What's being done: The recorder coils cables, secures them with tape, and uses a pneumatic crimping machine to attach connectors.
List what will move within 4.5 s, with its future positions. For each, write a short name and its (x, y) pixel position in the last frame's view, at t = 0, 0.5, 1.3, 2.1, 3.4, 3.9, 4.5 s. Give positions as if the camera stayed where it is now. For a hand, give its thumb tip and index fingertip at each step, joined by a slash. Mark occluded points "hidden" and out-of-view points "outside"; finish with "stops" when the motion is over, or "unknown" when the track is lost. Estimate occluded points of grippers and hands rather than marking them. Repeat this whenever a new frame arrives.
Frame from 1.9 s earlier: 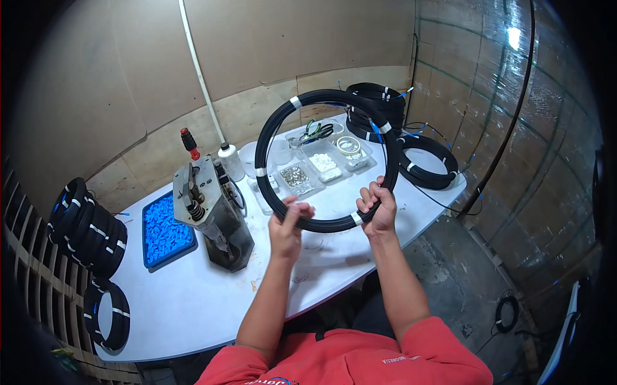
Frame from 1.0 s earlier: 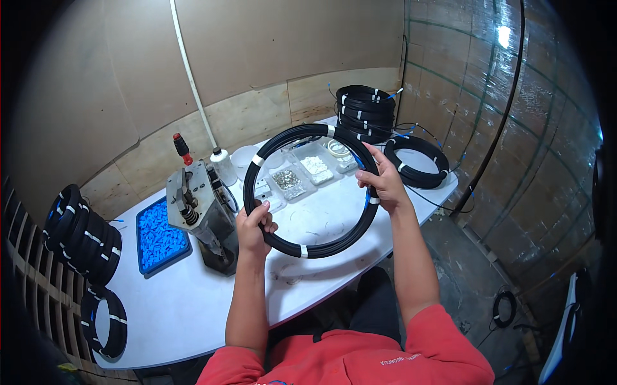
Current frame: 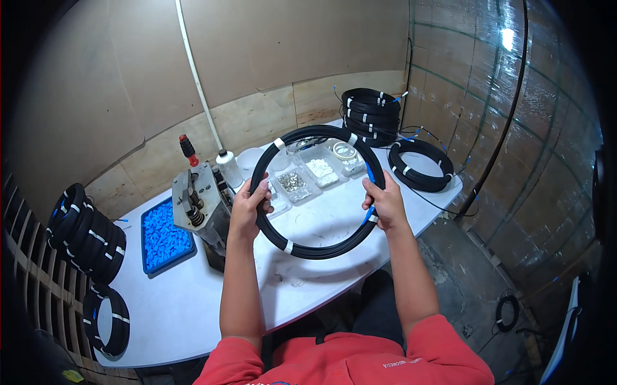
black cable coil with white tape and blue connectors: (317, 193) (320, 166) (314, 181) (318, 182) (323, 167) (321, 166) (319, 155)
left hand: (263, 182)/(266, 179) (286, 200)/(284, 202) (264, 185)/(262, 196) (270, 184)/(269, 180) (280, 197)/(278, 188) (273, 186)/(273, 196) (283, 192)/(286, 200)
right hand: (363, 179)/(367, 177) (366, 183)/(369, 180) (364, 163)/(360, 156) (372, 158)/(377, 174) (381, 162)/(377, 175) (380, 170)/(376, 186) (367, 184)/(360, 194)

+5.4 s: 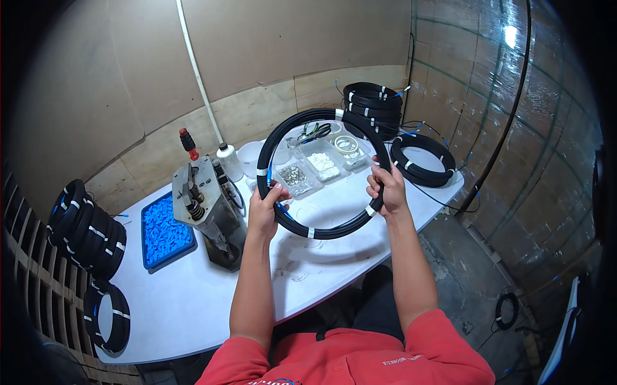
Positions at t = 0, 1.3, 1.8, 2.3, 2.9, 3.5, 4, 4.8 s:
black cable coil with white tape and blue connectors: (324, 174) (319, 171) (325, 160) (314, 157) (320, 182) (319, 184) (324, 176) (317, 176)
left hand: (279, 183)/(278, 185) (275, 179)/(269, 186) (279, 179)/(277, 172) (271, 185)/(271, 197) (268, 184)/(271, 194) (272, 181)/(266, 196) (245, 176)/(268, 171) (269, 188)/(266, 202)
right hand: (373, 166)/(371, 161) (366, 171)/(371, 170) (372, 179)/(378, 177) (372, 177)/(367, 169) (380, 161)/(371, 165) (372, 169)/(368, 168) (376, 177)/(375, 165) (375, 158)/(369, 153)

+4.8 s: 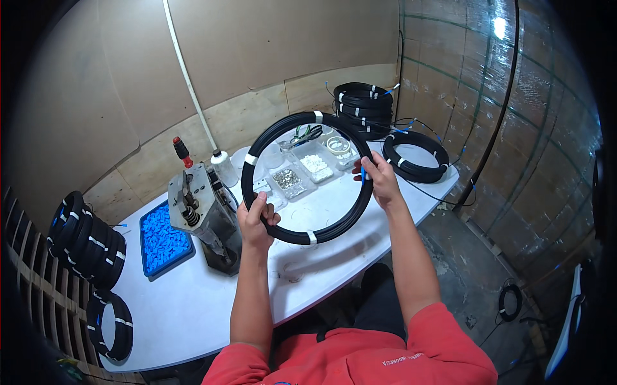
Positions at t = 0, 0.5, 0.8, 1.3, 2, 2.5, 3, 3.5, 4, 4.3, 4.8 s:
black cable coil with white tape and blue connectors: (308, 178) (312, 191) (312, 190) (312, 192) (317, 165) (302, 163) (308, 183) (316, 176) (315, 173) (311, 171) (311, 170)
left hand: (261, 193)/(258, 206) (262, 193)/(261, 208) (265, 188)/(262, 204) (264, 179)/(257, 194) (237, 187)/(255, 172) (257, 183)/(259, 191) (261, 182)/(259, 188) (275, 202)/(266, 180) (280, 206)/(267, 184) (270, 194)/(268, 195) (265, 188)/(264, 195)
right hand: (364, 157)/(359, 153) (350, 171)/(351, 157) (354, 166)/(360, 163) (352, 171)/(357, 173) (370, 162)/(368, 173) (373, 160)/(352, 164) (353, 156)/(355, 167) (365, 151)/(368, 167) (367, 151)/(370, 166) (365, 152)/(366, 168) (367, 158)/(366, 173)

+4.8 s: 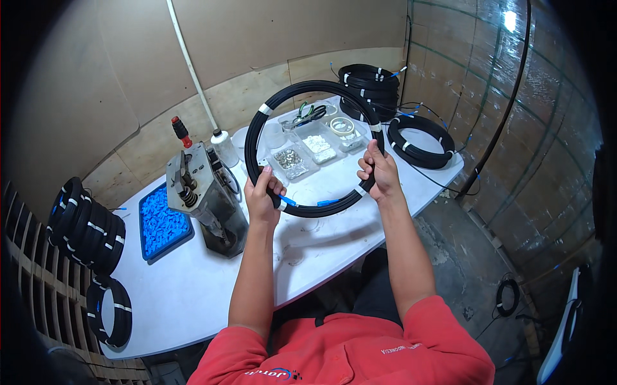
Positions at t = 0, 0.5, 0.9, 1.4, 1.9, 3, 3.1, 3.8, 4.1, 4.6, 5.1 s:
black cable coil with white tape and blue connectors: (314, 149) (315, 130) (316, 147) (314, 154) (313, 153) (319, 152) (320, 149) (320, 151) (320, 163) stops
left hand: (266, 167)/(265, 175) (287, 170)/(284, 176) (270, 160)/(267, 168) (266, 163)/(263, 171) (267, 163)/(263, 170) (268, 152)/(266, 153) (265, 150)/(264, 148) (272, 165)/(268, 177) (269, 162)/(263, 173) (271, 160)/(267, 168) (268, 157)/(266, 165)
right hand: (373, 140)/(371, 154) (362, 164)/(356, 172) (369, 143)/(368, 135) (364, 149)/(364, 145) (364, 153)/(363, 145) (371, 155)/(371, 150) (373, 155)/(373, 150) (377, 150)/(379, 141) (370, 151)/(370, 147) stops

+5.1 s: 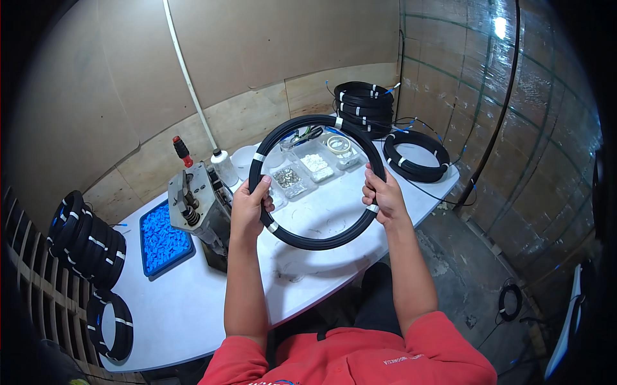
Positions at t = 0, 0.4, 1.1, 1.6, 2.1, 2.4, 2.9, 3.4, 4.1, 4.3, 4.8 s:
black cable coil with white tape and blue connectors: (317, 182) (317, 180) (306, 169) (312, 188) (310, 188) (314, 190) (314, 195) (324, 199) (313, 174) stops
left hand: (268, 177)/(266, 184) (263, 171)/(266, 174) (264, 193)/(261, 195) (265, 193)/(264, 196) (262, 186)/(261, 189) (268, 183)/(268, 182) (267, 184)/(269, 179) (251, 171)/(271, 172) (263, 190)/(244, 165) (260, 184)/(250, 166) (254, 176)/(264, 170)
right hand: (366, 171)/(366, 168) (370, 173)/(369, 169) (372, 170)/(366, 158) (353, 170)/(356, 167) (353, 173)/(357, 170) (362, 168)/(360, 173) (362, 175)/(364, 182) (366, 181)/(372, 163) (361, 174)/(365, 171) (364, 169)/(366, 170) (368, 165)/(370, 169)

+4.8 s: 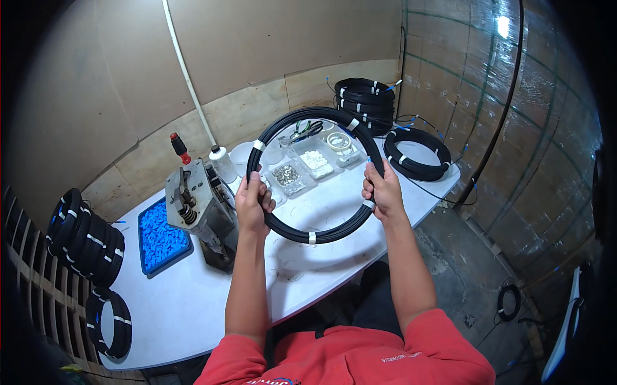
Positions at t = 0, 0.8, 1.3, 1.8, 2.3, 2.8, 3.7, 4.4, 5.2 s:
black cable coil with white tape and blue connectors: (315, 175) (315, 185) (323, 201) (312, 181) (310, 182) (312, 183) (318, 199) (312, 179) (312, 190)
left hand: (252, 174)/(261, 168) (245, 182)/(261, 187) (279, 183)/(279, 184) (260, 179)/(256, 189) (260, 179)/(256, 190) (264, 180)/(261, 190) (274, 174)/(277, 181) (263, 173)/(261, 185) (268, 185)/(267, 192)
right hand: (367, 163)/(369, 167) (364, 164)/(362, 165) (355, 161)/(350, 149) (377, 158)/(360, 163) (359, 173)/(358, 165) (361, 174)/(359, 165) (360, 166)/(355, 154) (377, 153)/(357, 157) (374, 169)/(364, 175)

